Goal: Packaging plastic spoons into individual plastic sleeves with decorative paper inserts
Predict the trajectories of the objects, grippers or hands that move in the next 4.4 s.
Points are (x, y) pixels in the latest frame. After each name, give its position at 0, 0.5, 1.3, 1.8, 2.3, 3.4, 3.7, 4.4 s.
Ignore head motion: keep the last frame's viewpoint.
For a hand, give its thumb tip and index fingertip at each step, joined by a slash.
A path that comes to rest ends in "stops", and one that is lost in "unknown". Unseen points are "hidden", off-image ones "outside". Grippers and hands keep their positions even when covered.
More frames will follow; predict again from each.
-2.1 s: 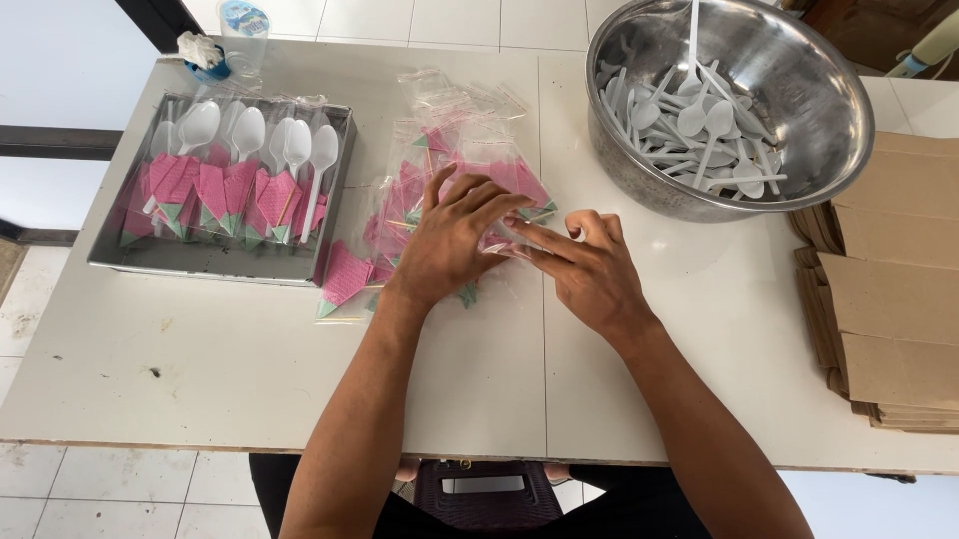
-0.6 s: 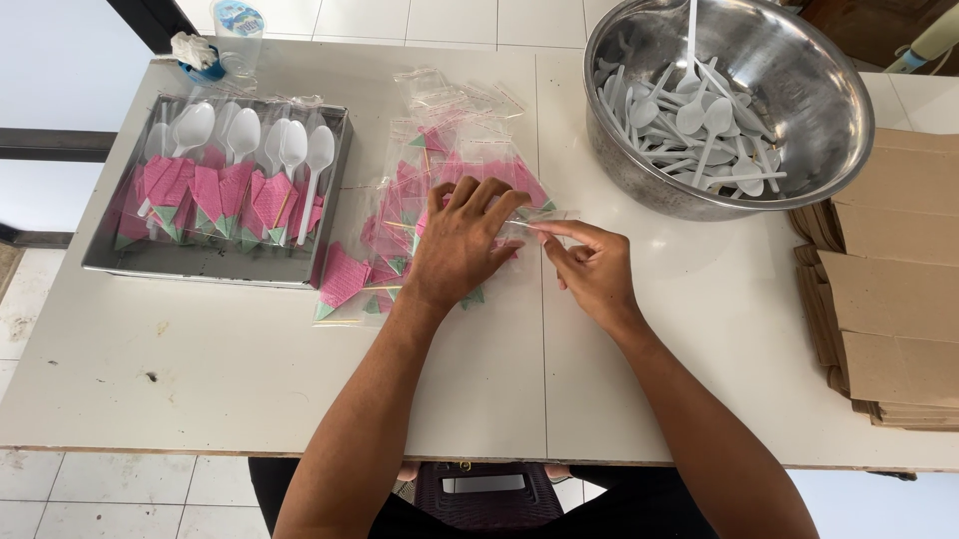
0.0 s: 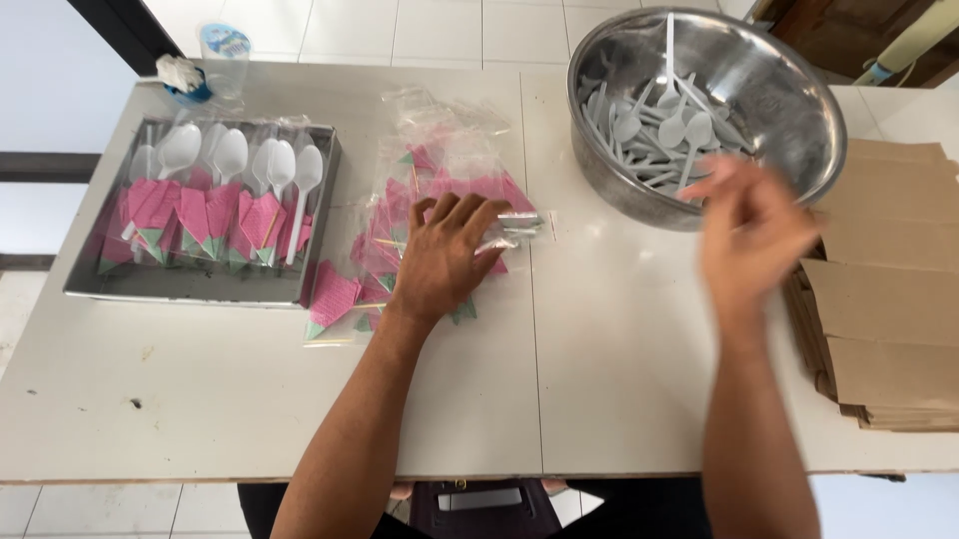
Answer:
clear plastic sleeve with pink paper insert: (506, 228) (507, 226) (506, 220) (495, 210) (497, 214) (503, 226) stops
wooden toothpick: hidden hidden (760, 96) (545, 181) (545, 201) (526, 216) (527, 220) (519, 220)
left hand: (494, 249)/(504, 213) (487, 245)/(503, 207) (487, 241)/(500, 199) (479, 234)/(486, 185) (488, 240)/(493, 187) (505, 248)/(511, 197) stops
right hand: (732, 169)/(697, 181) (730, 159)/(742, 155) (763, 118)/(770, 122) (570, 185)/(565, 187) (577, 203)/(571, 202) (555, 213)/(546, 215) (553, 214)/(567, 207) (551, 221)/(539, 192)

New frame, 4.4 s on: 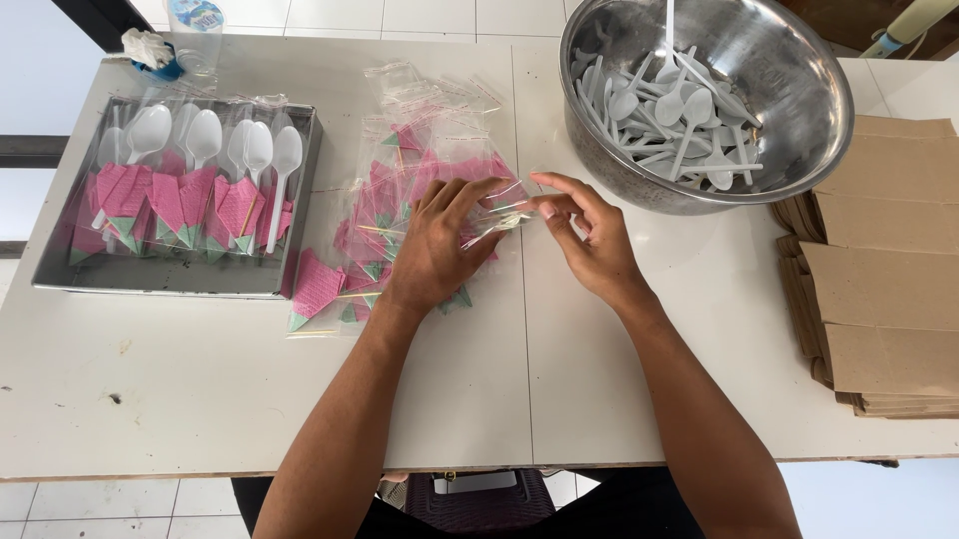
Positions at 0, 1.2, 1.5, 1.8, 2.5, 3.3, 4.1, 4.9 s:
white plastic spoon: hidden hidden hidden (684, 96) (601, 67) (560, 163) (593, 164) (621, 186)
right hand: (543, 208)/(531, 177) (666, 140)/(653, 145) (670, 133)/(664, 136) (701, 105)/(713, 115) (649, 121)/(634, 93) (562, 188)/(597, 130) (591, 180)/(592, 154) (646, 173)/(666, 150)

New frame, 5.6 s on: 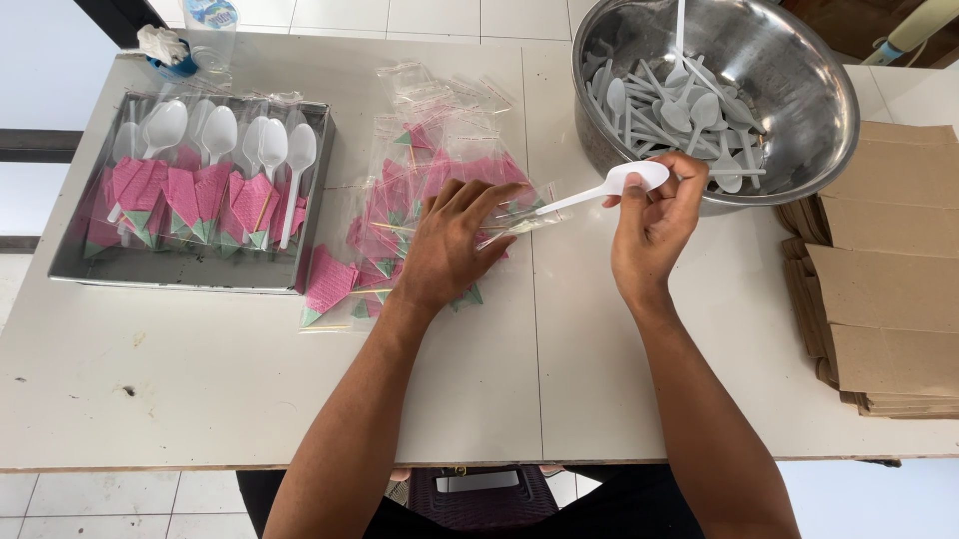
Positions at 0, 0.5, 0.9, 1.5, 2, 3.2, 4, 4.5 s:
clear plastic sleeve with pink paper insert: (506, 222) (501, 213) (501, 209) (498, 210) (496, 213) (500, 192) (489, 198) (501, 190)
white plastic spoon: (599, 190) (550, 199) (546, 194) (523, 205) (500, 215) (531, 192) (507, 205) (515, 196)
left hand: (508, 241)/(521, 186) (506, 236)/(519, 183) (503, 232)/(514, 176) (502, 232)/(515, 177) (503, 234)/(515, 178) (449, 184)/(455, 168) (455, 177)/(455, 157) (474, 208)/(465, 158)
right hand: (642, 179)/(659, 168) (606, 181)/(603, 176) (600, 184)/(595, 178) (572, 187)/(570, 177) (552, 197)/(542, 192) (582, 184)/(576, 177) (556, 199)/(547, 189) (568, 190)/(576, 176)

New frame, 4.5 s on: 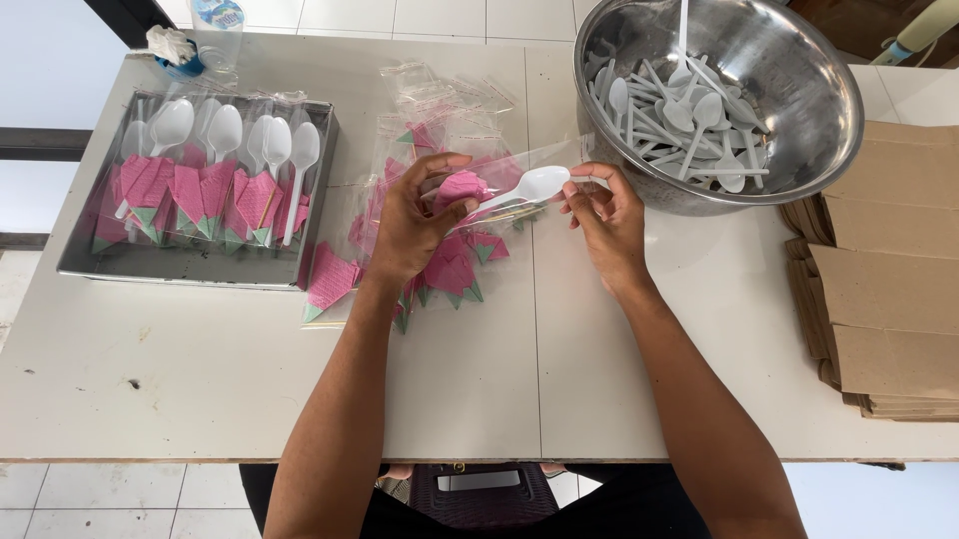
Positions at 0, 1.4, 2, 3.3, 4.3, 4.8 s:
clear plastic sleeve with pink paper insert: (498, 186) (123, 158) (142, 164) stops
white plastic spoon: (512, 193) (133, 153) (145, 136) stops
clear plastic sleeve with pink paper insert: hidden hidden hidden (484, 196) (507, 203) (520, 200)
left hand: (474, 205)/(465, 156) (100, 227)/(91, 169) (187, 153)/(174, 128) (475, 166)/(478, 143) (525, 213)/(524, 201) (513, 222)/(514, 197)
right hand: (568, 188)/(576, 174) (559, 203)/(551, 177) (549, 208)/(539, 185) (514, 242)/(516, 200) (527, 212)/(528, 175) (563, 192)/(562, 186)

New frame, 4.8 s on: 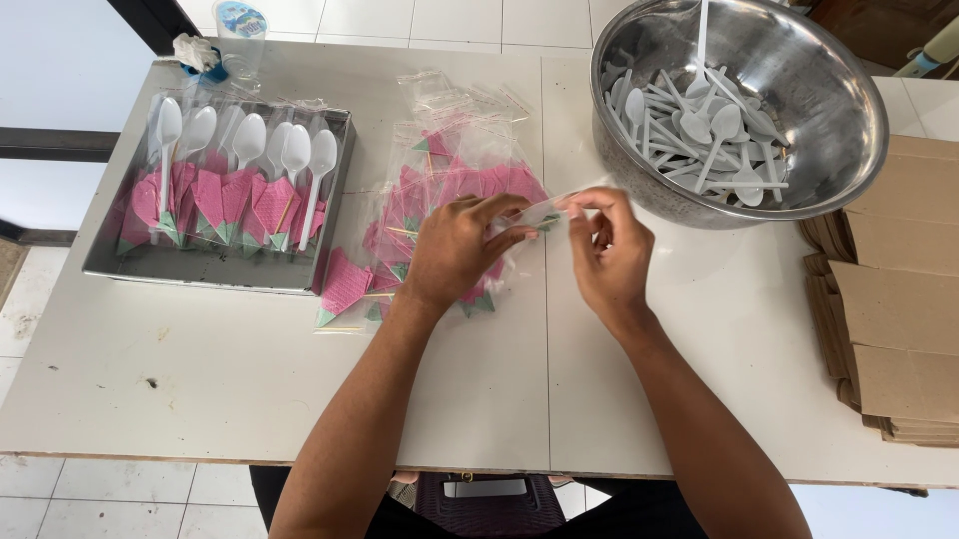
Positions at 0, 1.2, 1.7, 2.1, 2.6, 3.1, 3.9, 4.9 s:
clear plastic sleeve with pink paper insert: (532, 214) (477, 177) (464, 184) (457, 178) stops
left hand: (525, 236)/(526, 210) (488, 175)/(422, 155) (448, 163)/(386, 161) (439, 155)/(374, 158) (442, 157)/(374, 152) (438, 155)/(367, 151) (440, 152)/(380, 142) (443, 151)/(387, 133)
right hand: (575, 207)/(574, 202) (519, 259)/(509, 204) (567, 220)/(549, 214) (616, 197)/(622, 162) (716, 173)/(685, 187) (695, 180)/(685, 176) (748, 166)/(743, 166) (733, 165)/(720, 176)

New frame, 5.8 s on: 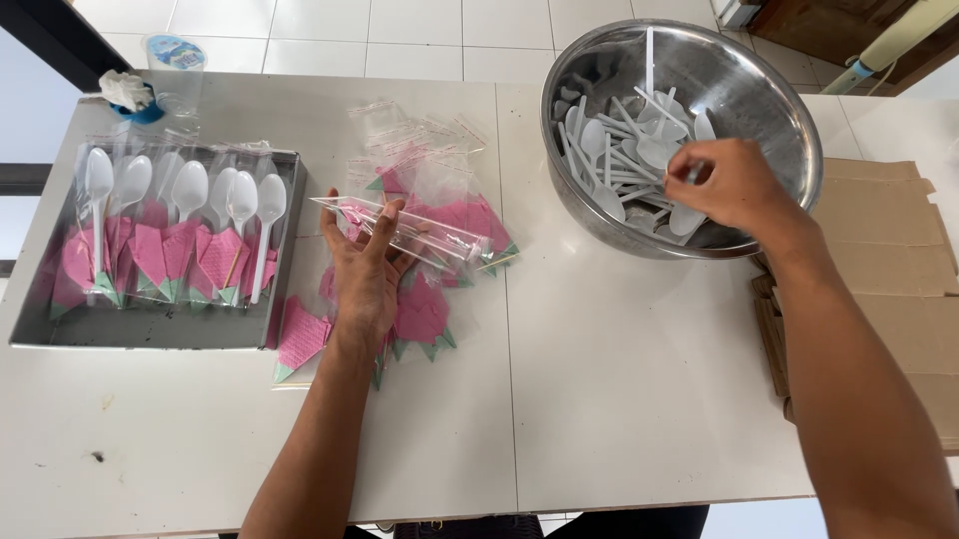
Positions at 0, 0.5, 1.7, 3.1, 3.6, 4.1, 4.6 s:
clear plastic sleeve with pink paper insert: (408, 228) (403, 222) (390, 217) (400, 219) (420, 222) (444, 221) (452, 221)
white plastic spoon: hidden hidden hidden (472, 234) (452, 233) (459, 221) (470, 230)
left hand: (390, 209)/(330, 194) (363, 201)/(343, 210) (347, 202)/(340, 209) (357, 205)/(348, 207) (367, 205)/(359, 202) (382, 214)/(380, 209) (397, 214)/(399, 212)
right hand: (659, 187)/(667, 180) (527, 214)/(534, 206) (612, 206)/(622, 201) (538, 228)/(509, 214) (511, 226)/(508, 230) (520, 227)/(527, 227) (533, 230)/(536, 228)

